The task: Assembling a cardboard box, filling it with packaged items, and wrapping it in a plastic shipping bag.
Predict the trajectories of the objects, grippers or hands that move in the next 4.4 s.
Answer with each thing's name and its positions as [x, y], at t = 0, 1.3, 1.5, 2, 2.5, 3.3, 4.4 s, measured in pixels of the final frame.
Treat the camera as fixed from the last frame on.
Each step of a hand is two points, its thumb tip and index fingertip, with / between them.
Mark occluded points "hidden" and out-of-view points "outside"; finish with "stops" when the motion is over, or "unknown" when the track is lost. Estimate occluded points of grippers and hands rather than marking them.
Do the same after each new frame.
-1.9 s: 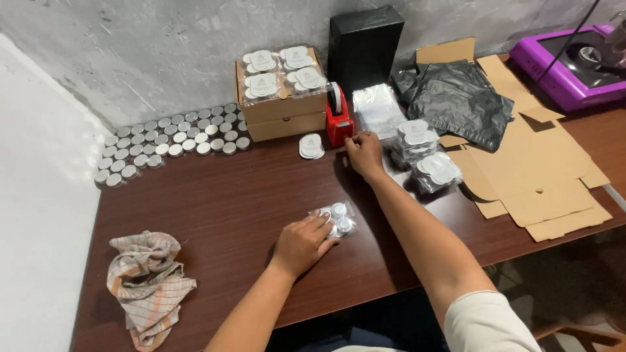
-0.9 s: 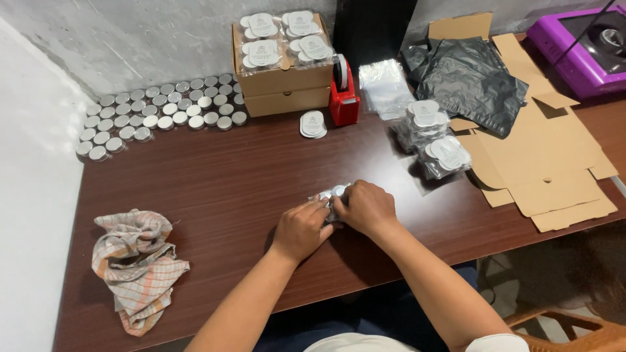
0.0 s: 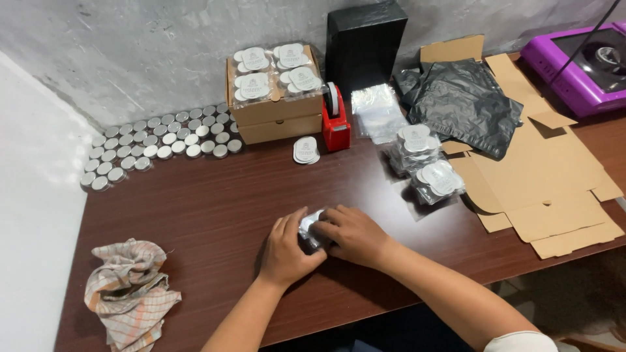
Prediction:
clear packet of tealight candles: [313, 230] [315, 219] [308, 214] [314, 222] [318, 221] [409, 177] [432, 164]
left hand: [321, 250]/[307, 208] [315, 220]/[313, 207] [309, 219]/[304, 208] [305, 219]/[312, 209] [312, 216]/[314, 208] [309, 228]/[312, 213] [320, 236]/[321, 219]
right hand: [330, 244]/[318, 227] [326, 214]/[322, 208] [324, 215]/[323, 200] [328, 213]/[324, 202] [327, 205]/[323, 200] [424, 174]/[426, 154] [428, 175]/[436, 154]

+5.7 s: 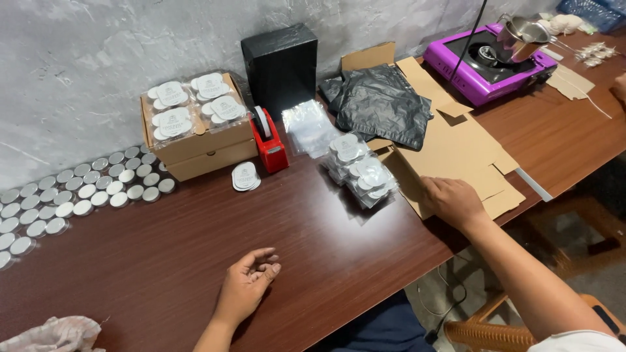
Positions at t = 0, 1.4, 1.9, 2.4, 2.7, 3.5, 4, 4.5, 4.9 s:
brown cardboard mailer box: [458, 156] hidden hidden [311, 234] [249, 292] [252, 289] [249, 292] [252, 285] [255, 286]
left hand: [278, 267]/[276, 251] [276, 267]/[274, 251] [298, 286]/[303, 259] [169, 307]/[208, 267] outside/[133, 336] [122, 301]/[135, 290] [36, 351]/[118, 308] [147, 273]/[137, 259] [166, 263]/[163, 249]

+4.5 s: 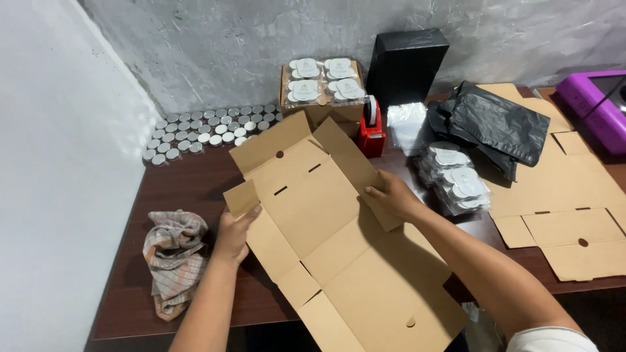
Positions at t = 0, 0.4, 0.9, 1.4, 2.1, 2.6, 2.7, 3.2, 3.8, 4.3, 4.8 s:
brown cardboard mailer box: [333, 240] [334, 242] [338, 250] [347, 245] [345, 244] [347, 246] [346, 248] [343, 248] [347, 251] stops
left hand: [254, 202]/[248, 190] [263, 202]/[264, 191] [271, 197]/[271, 188] [276, 193]/[271, 187] [291, 200]/[280, 187] [285, 203]/[287, 182] [284, 202]/[290, 190] [272, 201]/[277, 188] [275, 215]/[282, 193] stops
right hand: [363, 193]/[366, 179] [349, 175]/[349, 150] [342, 163]/[333, 157] [335, 164]/[328, 162] [346, 149]/[330, 143] [330, 174]/[328, 157] [328, 174]/[329, 161] [342, 189]/[342, 156] [405, 168]/[412, 156] [463, 138]/[462, 129] [411, 176]/[445, 142]

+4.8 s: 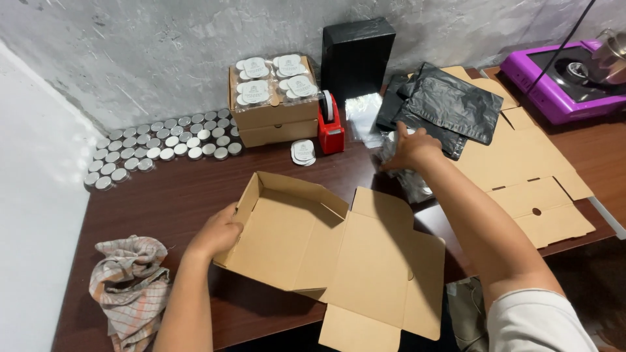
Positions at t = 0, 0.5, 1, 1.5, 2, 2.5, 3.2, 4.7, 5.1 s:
clear packet of tealight candles: [419, 181] [419, 181] [419, 181] [419, 181] [419, 181] [419, 181] [420, 172] [247, 242] [248, 240]
brown cardboard mailer box: [319, 250] [318, 251] [320, 252] [316, 255] [321, 250] [324, 248] [322, 240] stops
stack of tealight candle packets: [397, 147] [396, 144] [382, 126] [261, 208] [259, 203] [262, 199] stops
left hand: [240, 228]/[245, 204] [242, 227]/[241, 205] [241, 225]/[239, 205] [237, 228]/[243, 207] [238, 227]/[237, 208] [239, 226]/[239, 207] [239, 226]/[240, 208] [230, 213]/[239, 210] [232, 213]/[241, 212]
right hand: [373, 168]/[403, 130] [386, 151]/[400, 122] [372, 145]/[374, 109] [270, 233]/[256, 190] [280, 198]/[259, 189] [274, 222]/[255, 197] [408, 191]/[431, 153] [279, 251]/[270, 238] [317, 231]/[317, 214]

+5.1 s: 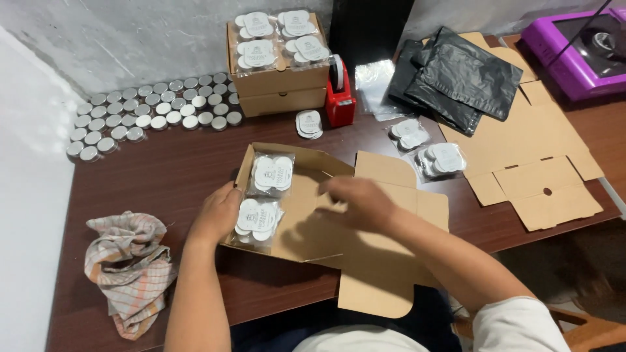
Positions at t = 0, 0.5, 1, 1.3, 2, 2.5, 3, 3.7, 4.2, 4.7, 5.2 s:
brown cardboard mailer box: [333, 215] [329, 217] [334, 223] [329, 216] [331, 217] [335, 220] [330, 216] [334, 212] [346, 204] [346, 231] [333, 231]
clear packet of tealight candles: [441, 159] [428, 156] [297, 197] [245, 221] [259, 218] [258, 218] [261, 218] [261, 218] [283, 230] [319, 300] [318, 305]
clear packet of tealight candles: [408, 134] [408, 134] [408, 134] [408, 134] [402, 133] [288, 168] [268, 175] [268, 175] [279, 183] [285, 260] [276, 270]
left hand: [239, 190]/[246, 187] [237, 190]/[246, 189] [235, 188]/[243, 189] [236, 184]/[245, 187] [266, 198]/[248, 191] [262, 198]/[242, 192] [257, 184]/[246, 189] [244, 195]/[239, 192] [269, 179]/[255, 155] [279, 235]/[277, 220] [292, 210]/[303, 214]
right hand: [327, 208]/[328, 191] [420, 167]/[438, 138] [301, 219]/[297, 170] [243, 243]/[238, 200] [395, 145]/[408, 132] [292, 191]/[291, 164] [318, 165]/[309, 140] [332, 193]/[335, 164] [374, 253]/[367, 230] [374, 263]/[371, 241] [372, 259]/[359, 254]

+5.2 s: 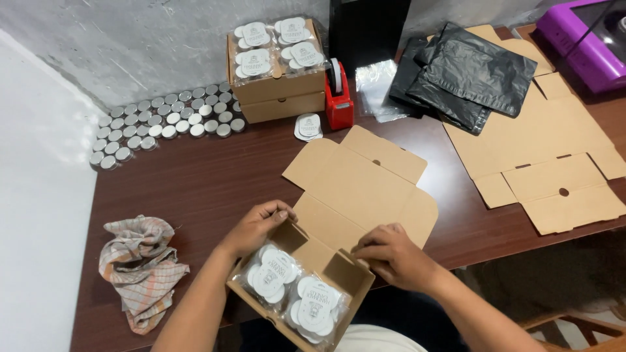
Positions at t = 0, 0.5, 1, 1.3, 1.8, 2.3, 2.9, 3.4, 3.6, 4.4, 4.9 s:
brown cardboard mailer box: [328, 235] [328, 240] [322, 252] [320, 256] [321, 227] [319, 225] [320, 230] [316, 232] [317, 239] [313, 257] [326, 254]
clear packet of tealight candles: [315, 307] [314, 315] [327, 304] [326, 305] [345, 274] [346, 271] [350, 273] [351, 277] [350, 279] [348, 285] [357, 289]
clear packet of tealight candles: [271, 273] [269, 281] [280, 278] [278, 280] [292, 269] [291, 272] [295, 280] [296, 289] [297, 288] [290, 290] [299, 288]
left hand: [286, 214]/[298, 217] [293, 217]/[298, 224] [290, 221]/[253, 176] [288, 214]/[261, 169] [268, 204]/[240, 188] [315, 227]/[317, 195] [347, 238]/[342, 189] [319, 232]/[319, 229] [317, 229]/[319, 229] [263, 248]/[262, 235] [283, 253]/[261, 216]
right hand: [368, 263]/[355, 258] [422, 214]/[447, 185] [403, 268]/[414, 229] [393, 256]/[391, 218] [375, 189]/[374, 158] [367, 179]/[358, 156] [362, 181]/[355, 158] [353, 173]/[337, 154] [356, 191]/[342, 171] [382, 225]/[374, 198] [390, 230]/[376, 208]

